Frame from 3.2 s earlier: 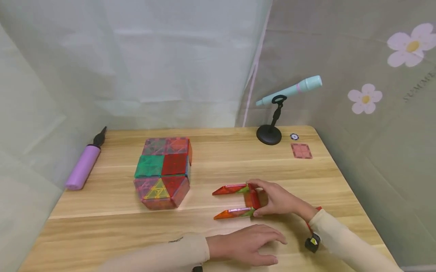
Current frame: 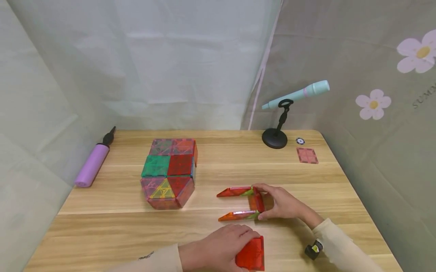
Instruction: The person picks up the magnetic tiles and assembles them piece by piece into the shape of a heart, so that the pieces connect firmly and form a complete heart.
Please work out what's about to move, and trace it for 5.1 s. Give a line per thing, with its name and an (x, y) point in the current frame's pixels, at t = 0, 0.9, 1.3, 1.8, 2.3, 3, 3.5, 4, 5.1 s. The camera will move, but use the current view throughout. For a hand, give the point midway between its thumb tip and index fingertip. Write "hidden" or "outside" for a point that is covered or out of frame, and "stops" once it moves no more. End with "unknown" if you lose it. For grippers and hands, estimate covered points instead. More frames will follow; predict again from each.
small red and green magnetic tile assembly: (244, 203) (241, 204) (241, 204) (236, 198) stops
red square magnetic tile: (251, 254) (220, 204) (222, 204) (218, 198) stops
pink square magnetic tile: (307, 156) (307, 156) (307, 156) (307, 156) (307, 156) (306, 156) (302, 159) (298, 163) (245, 186)
left hand: (249, 254) (215, 203) (218, 204) (215, 198) stops
right hand: (248, 203) (247, 202) (247, 202) (243, 197) (260, 180) (298, 161) (296, 162) (292, 165) (238, 190)

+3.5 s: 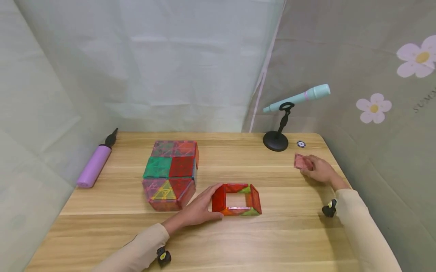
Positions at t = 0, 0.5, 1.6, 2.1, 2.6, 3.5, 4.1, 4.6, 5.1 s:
small red and green magnetic tile assembly: (237, 199) (237, 200) (237, 201) (237, 202) (237, 201) (233, 195) (234, 195) (239, 192) (235, 186)
red square magnetic tile: (219, 199) (219, 199) (219, 199) (219, 199) (219, 200) (224, 204) (228, 206) (237, 207) (233, 205)
pink square magnetic tile: (303, 162) (299, 166) (246, 188) (238, 196) (238, 196) (236, 186) (238, 187) (250, 190) (248, 188)
left hand: (216, 200) (216, 199) (216, 200) (216, 199) (215, 200) (214, 197) (217, 196) (226, 197) (224, 196)
right hand: (296, 164) (293, 168) (239, 192) (230, 201) (237, 198) (243, 186) (240, 183) (246, 182) (238, 176)

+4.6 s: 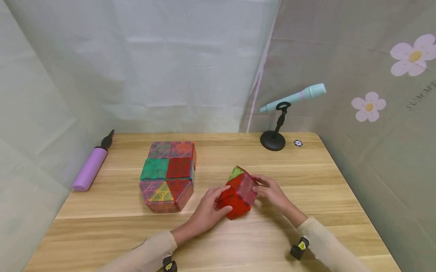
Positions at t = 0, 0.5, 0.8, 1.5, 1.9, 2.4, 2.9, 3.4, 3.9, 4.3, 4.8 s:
small red and green magnetic tile assembly: (237, 192) (233, 186) (231, 183) (231, 182) (231, 182) (231, 182) (228, 181) (220, 175) (208, 167) (203, 165) (202, 165)
red square magnetic tile: (236, 207) (231, 205) (230, 202) (229, 200) (229, 200) (229, 200) (228, 199) (219, 191) (207, 183) (203, 180) (203, 180)
left hand: (224, 198) (222, 196) (221, 195) (212, 188) (166, 176) (146, 173) stops
right hand: (244, 182) (236, 176) (235, 174) (232, 172) (233, 173) (234, 174) (230, 172) (222, 165) (208, 157) (202, 155) (204, 159)

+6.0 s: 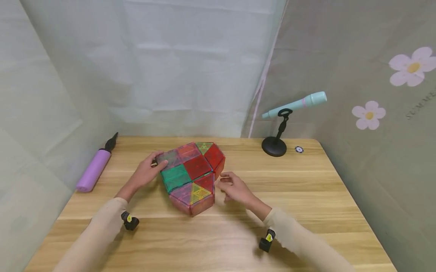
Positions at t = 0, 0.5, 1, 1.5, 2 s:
large multicolored magnetic tile assembly: (187, 173) (187, 173) (196, 171) (205, 173) (206, 171)
small red and green magnetic tile assembly: (213, 155) (212, 154) (199, 142) (193, 145) (192, 145)
left hand: (157, 155) (157, 157) (163, 170) (165, 167) (170, 158)
right hand: (210, 178) (205, 186) (226, 166) (229, 162) (232, 164)

